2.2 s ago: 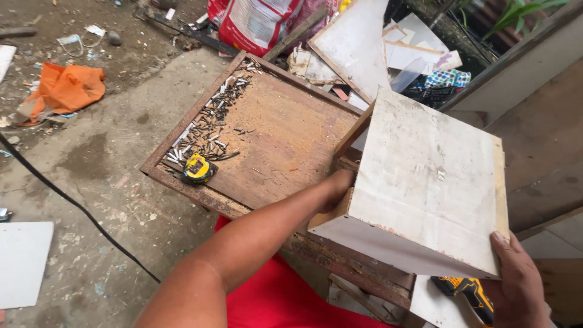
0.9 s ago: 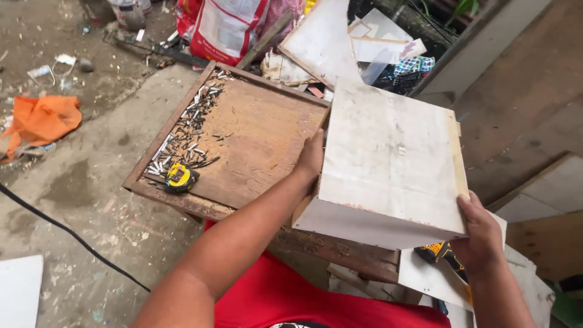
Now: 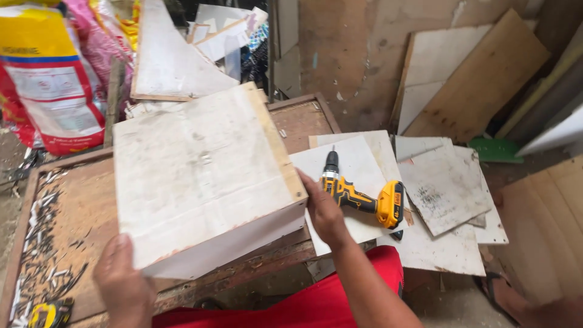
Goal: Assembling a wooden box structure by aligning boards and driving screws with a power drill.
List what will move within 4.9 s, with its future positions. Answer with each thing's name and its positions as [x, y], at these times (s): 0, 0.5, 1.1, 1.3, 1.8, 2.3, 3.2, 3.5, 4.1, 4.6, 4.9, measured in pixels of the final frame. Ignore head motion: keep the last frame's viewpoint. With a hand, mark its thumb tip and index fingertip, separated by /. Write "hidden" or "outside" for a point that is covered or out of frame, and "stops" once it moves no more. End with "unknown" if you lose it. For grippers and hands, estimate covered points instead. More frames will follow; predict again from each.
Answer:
white wooden box: [210, 180] [186, 192] [208, 178] [206, 183] [212, 181] [211, 182] [213, 182] [215, 182] [209, 177] stops
left hand: [120, 240]/[133, 231] [144, 292]/[95, 254] [151, 276]/[109, 248] [144, 263]/[127, 238] [130, 242]/[147, 252] [123, 240]/[137, 256] [134, 241]/[145, 250] [137, 239]/[151, 245] [115, 263]/[137, 224] [148, 249]/[142, 234] [143, 249]/[140, 235]
right hand: [312, 188]/[294, 170] [354, 188]/[315, 175] [344, 207]/[311, 184] [339, 215]/[308, 190] [290, 204]/[297, 165] [332, 175]/[284, 164] [289, 182]/[282, 176] [288, 186]/[284, 179] [283, 176]/[272, 174] [278, 178]/[273, 172] [282, 180]/[279, 170]

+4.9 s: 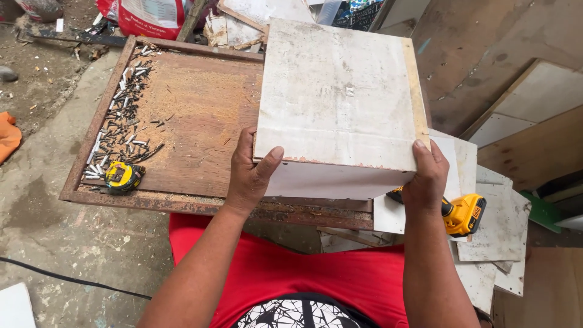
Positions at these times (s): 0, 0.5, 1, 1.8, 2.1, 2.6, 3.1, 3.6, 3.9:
yellow and black cordless drill: [449, 210] [449, 210] [449, 210] [449, 210] [449, 210] [449, 210] [449, 210] [449, 210] [429, 200]
left hand: [279, 148]/[271, 135] [282, 155]/[270, 139] [290, 168]/[267, 132] [250, 110]/[251, 147] [278, 139]/[283, 129] [279, 143]/[277, 147] [275, 141]/[273, 151] [260, 131]/[271, 132] [202, 158]/[205, 155]
right hand: [416, 142]/[409, 132] [410, 163]/[411, 133] [417, 165]/[425, 133] [402, 163]/[419, 164] [401, 165]/[421, 168] [422, 168]/[422, 158] [414, 168]/[408, 135] [442, 160]/[428, 132] [423, 209]/[431, 176]

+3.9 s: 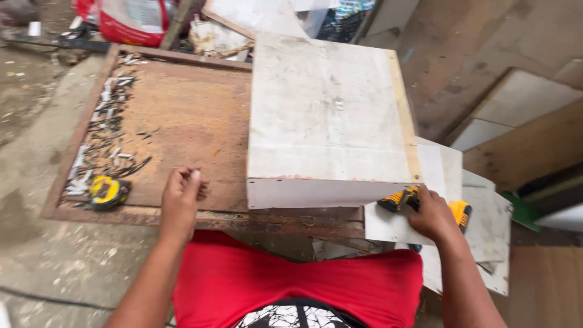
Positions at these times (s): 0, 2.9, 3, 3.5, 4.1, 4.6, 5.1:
white wooden box: [330, 120] [330, 120] [330, 120] [325, 90] [316, 75] [311, 72] [314, 84]
yellow and black cordless drill: [421, 206] hidden hidden hidden [409, 238] [398, 200] [375, 177]
small black screw: hidden hidden hidden hidden [288, 197] [273, 172] [252, 156]
left hand: [195, 171]/[198, 168] [199, 168]/[225, 149] [194, 139]/[236, 134] [243, 91]/[239, 107] [206, 144]/[227, 145] [260, 123]/[240, 153] [240, 115]/[255, 148]

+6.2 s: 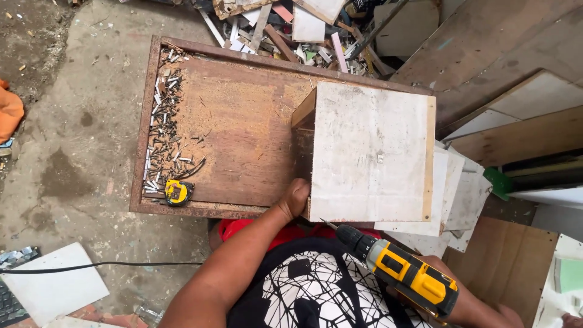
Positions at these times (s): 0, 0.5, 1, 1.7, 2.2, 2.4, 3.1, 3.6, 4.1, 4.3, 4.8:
yellow and black cordless drill: [403, 271] [402, 260] [395, 268] [392, 268] [381, 267] [376, 264] [376, 259] [382, 254] [391, 252] [393, 259] [379, 257]
left hand: [311, 187]/[302, 190] [314, 193]/[302, 201] [313, 196]/[302, 203] [314, 196]/[302, 203] [315, 195]/[303, 204] [315, 196]/[303, 204] [315, 194]/[306, 205] [315, 192]/[305, 204] [314, 192]/[304, 202] stops
right hand: [391, 291]/[386, 276] [392, 283]/[395, 279] [396, 294]/[390, 282] [391, 293]/[387, 284] [389, 289]/[374, 273] [387, 287]/[372, 276] [383, 282]/[375, 277] [385, 278]/[378, 268] [388, 278]/[385, 267] [390, 275]/[383, 259] [374, 272]/[368, 264]

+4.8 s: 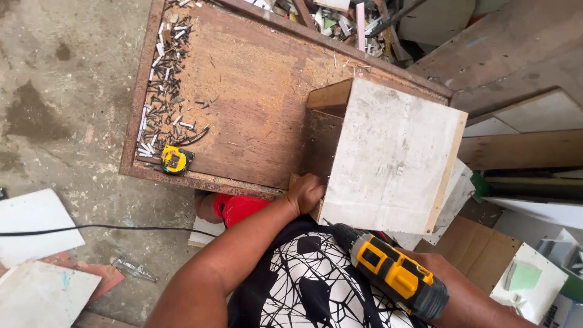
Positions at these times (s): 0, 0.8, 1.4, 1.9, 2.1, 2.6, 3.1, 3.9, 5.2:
yellow and black cordless drill: [390, 269] [392, 267] [389, 265] [389, 266] [391, 266] [398, 262] [415, 260] [392, 202] [392, 202]
left hand: [328, 186]/[314, 190] [327, 187]/[314, 191] [326, 186]/[313, 192] [326, 186]/[313, 191] [328, 186]/[315, 194] [328, 186]/[315, 193] [327, 182]/[313, 189] [323, 177]/[324, 186] [329, 165]/[334, 167]
right hand: [386, 287]/[379, 275] [386, 282]/[376, 253] [384, 282]/[378, 262] [380, 284]/[379, 278] [381, 282]/[375, 271] [391, 279]/[379, 255] [422, 280]/[411, 253] [351, 185]/[345, 173] [305, 175]/[327, 176]

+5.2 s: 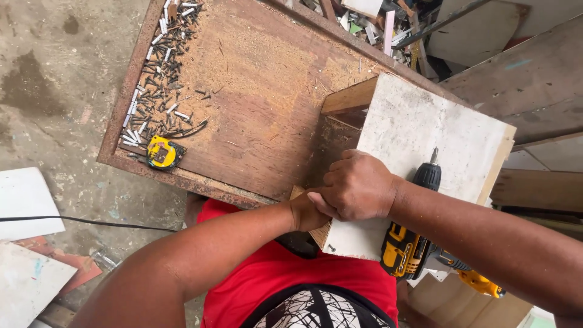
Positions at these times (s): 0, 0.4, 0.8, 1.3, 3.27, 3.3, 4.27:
white wooden box: [410, 169] [407, 167] [411, 172] [405, 183] [417, 182] [417, 181] [415, 177]
yellow and black cordless drill: [412, 232] [412, 232] [412, 232] [412, 232] outside outside outside
left hand: [339, 184]/[344, 186] [319, 173]/[325, 179] [342, 197]/[348, 204] [320, 201]/[322, 224] [342, 231]/[357, 216] [342, 231]/[356, 217] [342, 231]/[326, 225]
right hand: [309, 195]/[337, 198] [308, 192]/[335, 197] [308, 197]/[337, 203] [305, 203]/[332, 207] outside outside outside/[392, 317]

